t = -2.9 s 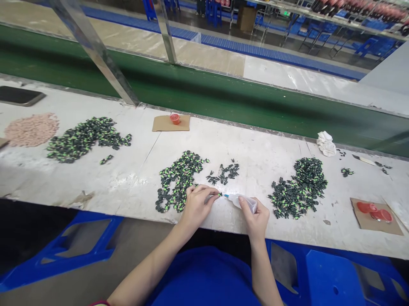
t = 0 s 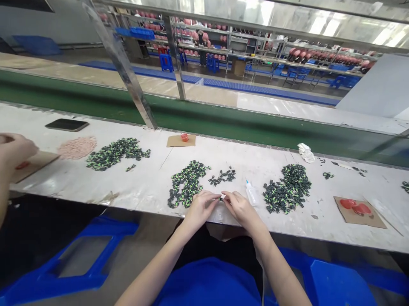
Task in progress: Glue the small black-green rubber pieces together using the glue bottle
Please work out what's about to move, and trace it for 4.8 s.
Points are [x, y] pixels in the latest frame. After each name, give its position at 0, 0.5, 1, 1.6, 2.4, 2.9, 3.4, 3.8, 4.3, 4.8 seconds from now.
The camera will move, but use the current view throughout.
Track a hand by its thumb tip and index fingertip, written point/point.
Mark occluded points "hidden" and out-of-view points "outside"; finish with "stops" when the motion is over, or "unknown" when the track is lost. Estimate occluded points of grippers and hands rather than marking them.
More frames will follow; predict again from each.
small black rubber piece: [222, 198] [220, 196] [220, 193] [217, 193] [218, 194] [219, 189] hidden hidden hidden hidden
small black-green rubber piece: hidden hidden hidden hidden hidden hidden hidden [204, 192] [224, 196] [220, 194]
left hand: [217, 200]/[223, 199] [215, 198]/[220, 197] [216, 194]/[220, 192] [212, 191]/[218, 192] [215, 193]/[217, 193] [207, 190]/[210, 188] [200, 191]/[203, 189] [204, 189]/[205, 193] [223, 197]/[225, 199] [219, 195]/[221, 192]
right hand: [226, 200]/[218, 194] [222, 197]/[215, 193] [220, 197]/[217, 194] [216, 195]/[215, 197] [218, 196]/[219, 200] [221, 190]/[220, 194] [260, 185]/[265, 185] [247, 190]/[254, 191] [251, 191]/[257, 195] [242, 190]/[243, 195]

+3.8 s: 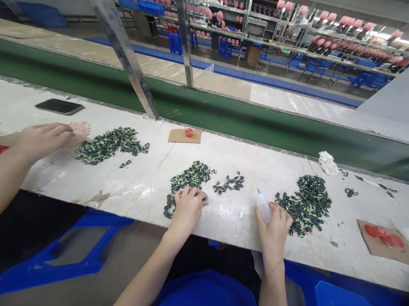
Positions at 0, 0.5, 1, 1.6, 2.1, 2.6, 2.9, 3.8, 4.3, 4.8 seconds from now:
white glue bottle with blue tip: [264, 208] [268, 210] [253, 211] [248, 209] [250, 210] [248, 210] [262, 207] [257, 201] stops
small black-green rubber piece: [206, 201] [229, 208] [225, 206] [225, 206] [226, 207] [225, 207] [226, 206] [224, 202] [224, 202] [227, 204]
small black rubber piece: hidden hidden hidden hidden hidden hidden hidden [229, 193] [228, 201] [229, 204]
left hand: [207, 198]/[207, 202] [228, 209]/[230, 212] [223, 207]/[226, 204] [222, 204]/[225, 203] [222, 205]/[225, 204] [222, 205]/[224, 204] [222, 205]/[225, 203] [217, 201]/[223, 201] [218, 203]/[225, 200] [225, 206]/[230, 201]
right hand: [257, 207]/[264, 205] [262, 209]/[267, 211] [252, 206]/[251, 211] [247, 203]/[247, 210] [248, 203]/[248, 211] [247, 203]/[249, 213] [261, 203]/[260, 205] [230, 193]/[227, 193] [229, 201]/[228, 201] [231, 207]/[228, 206]

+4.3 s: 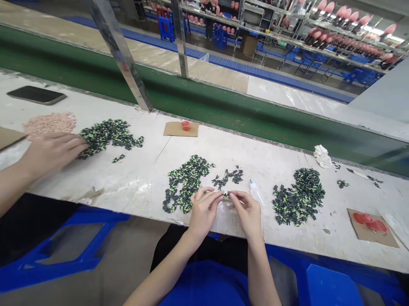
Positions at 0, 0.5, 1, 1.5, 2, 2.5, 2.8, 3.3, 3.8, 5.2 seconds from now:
white glue bottle with blue tip: [256, 193] [256, 193] [256, 193] [256, 193] [258, 196] [262, 200] [249, 204] [244, 203] [245, 204] [256, 195]
small black-green rubber piece: [224, 195] [228, 196] [233, 199] [247, 199] hidden hidden hidden hidden hidden hidden
small black rubber piece: [228, 194] [230, 196] [235, 199] [249, 199] hidden hidden hidden hidden hidden hidden
small black-green rubber piece: hidden hidden hidden hidden [217, 163] [222, 202] [222, 202] [223, 202] [223, 202] [210, 198]
left hand: [219, 196]/[225, 193] [225, 199]/[230, 194] [228, 200]/[234, 197] [225, 198]/[232, 190] [212, 163]/[218, 169] [222, 199]/[222, 203] [218, 201]/[223, 200] [219, 199]/[222, 200] [219, 199]/[222, 202] [204, 197]/[209, 197]
right hand: [230, 194]/[228, 194] [232, 200]/[229, 199] [234, 201]/[236, 193] [252, 203]/[250, 198] [253, 195]/[260, 196] [259, 200]/[259, 200] [252, 198]/[251, 207] [247, 198]/[247, 208] [247, 198]/[247, 207] [213, 179]/[212, 180]

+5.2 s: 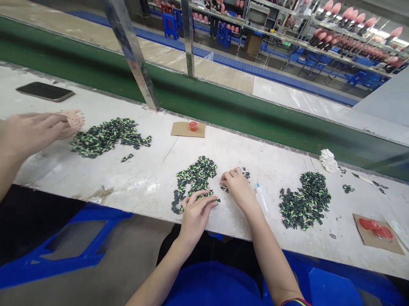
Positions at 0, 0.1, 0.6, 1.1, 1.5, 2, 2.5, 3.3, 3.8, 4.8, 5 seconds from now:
white glue bottle with blue tip: [262, 199] [262, 199] [262, 199] [262, 199] [262, 199] [262, 199] [262, 199] [261, 210] [249, 208] [256, 206] [267, 200]
small black-green rubber piece: [218, 201] [215, 197] [224, 196] [232, 199] [234, 205] [242, 210] hidden hidden hidden hidden hidden
small black rubber piece: [222, 182] [224, 178] [227, 195] [233, 198] [235, 205] [243, 209] hidden hidden hidden hidden hidden
left hand: [212, 200]/[217, 200] [210, 197]/[215, 197] [220, 197]/[224, 195] [229, 202]/[232, 199] [231, 205]/[234, 204] [238, 211]/[243, 208] [211, 193]/[215, 195] [222, 205]/[228, 200] [223, 206]/[226, 198] [222, 204]/[226, 199] [223, 203]/[225, 204]
right hand: [221, 181]/[220, 182] [223, 181]/[221, 180] [230, 196]/[228, 196] [236, 202]/[234, 202] [236, 206]/[238, 197] [244, 211]/[244, 208] [264, 200]/[272, 197] [262, 206]/[258, 213] [249, 203]/[246, 213] [257, 202]/[253, 209] [263, 202]/[270, 197]

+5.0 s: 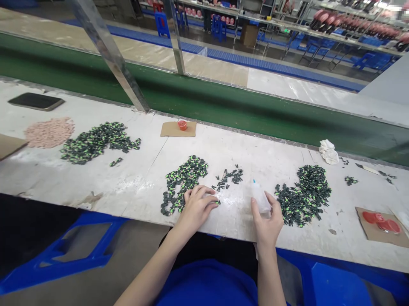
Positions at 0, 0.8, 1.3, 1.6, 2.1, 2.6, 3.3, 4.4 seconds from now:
white glue bottle with blue tip: [260, 197] [257, 199] [257, 199] [257, 199] [257, 199] [257, 199] [257, 199] [273, 206]
small black-green rubber piece: [218, 202] [202, 192] [211, 191] [214, 195] [221, 198] [224, 202] hidden hidden
small black rubber piece: hidden [213, 186] [215, 191] [216, 194] [222, 197] [225, 202] hidden hidden
left hand: [215, 202]/[217, 203] [195, 194]/[202, 191] [205, 193]/[212, 190] [209, 196]/[216, 195] [218, 200]/[224, 198] [220, 204]/[226, 203] [198, 194]/[204, 194] [186, 197]/[203, 199]
right hand: [254, 199]/[263, 193] [216, 182]/[214, 186] [217, 193]/[214, 190] [217, 197]/[214, 195] [223, 201]/[221, 200] [225, 206]/[229, 194] [283, 200]/[286, 197] [275, 203]/[268, 201]

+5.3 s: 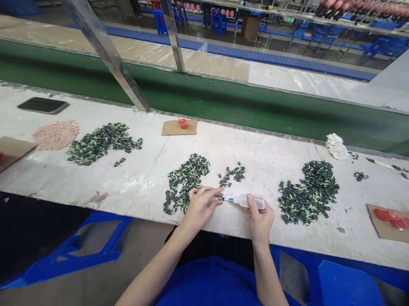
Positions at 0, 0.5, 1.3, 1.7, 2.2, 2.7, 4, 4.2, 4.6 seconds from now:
white glue bottle with blue tip: [248, 201] [244, 199] [246, 200] [272, 203] stops
small black-green rubber piece: [222, 199] [222, 199] [222, 198] [223, 198] [218, 197] [219, 194] [229, 205] [230, 208] [285, 203]
small black rubber piece: hidden hidden hidden hidden [228, 181] [222, 192] [231, 204] [231, 208] [286, 202]
left hand: [219, 200]/[224, 190] [219, 199]/[221, 189] [219, 197]/[222, 192] [219, 198]/[223, 198] [213, 197]/[218, 198] [215, 195]/[220, 193] [217, 200]/[229, 204] [219, 205]/[232, 209] [207, 193]/[214, 188]
right hand: [249, 195]/[247, 204] [244, 193]/[242, 203] [247, 194]/[246, 204] [265, 194]/[280, 187] [230, 180]/[227, 183] [224, 196]/[218, 192] [229, 207]/[233, 212] [229, 210]/[235, 215] [283, 203]/[284, 202]

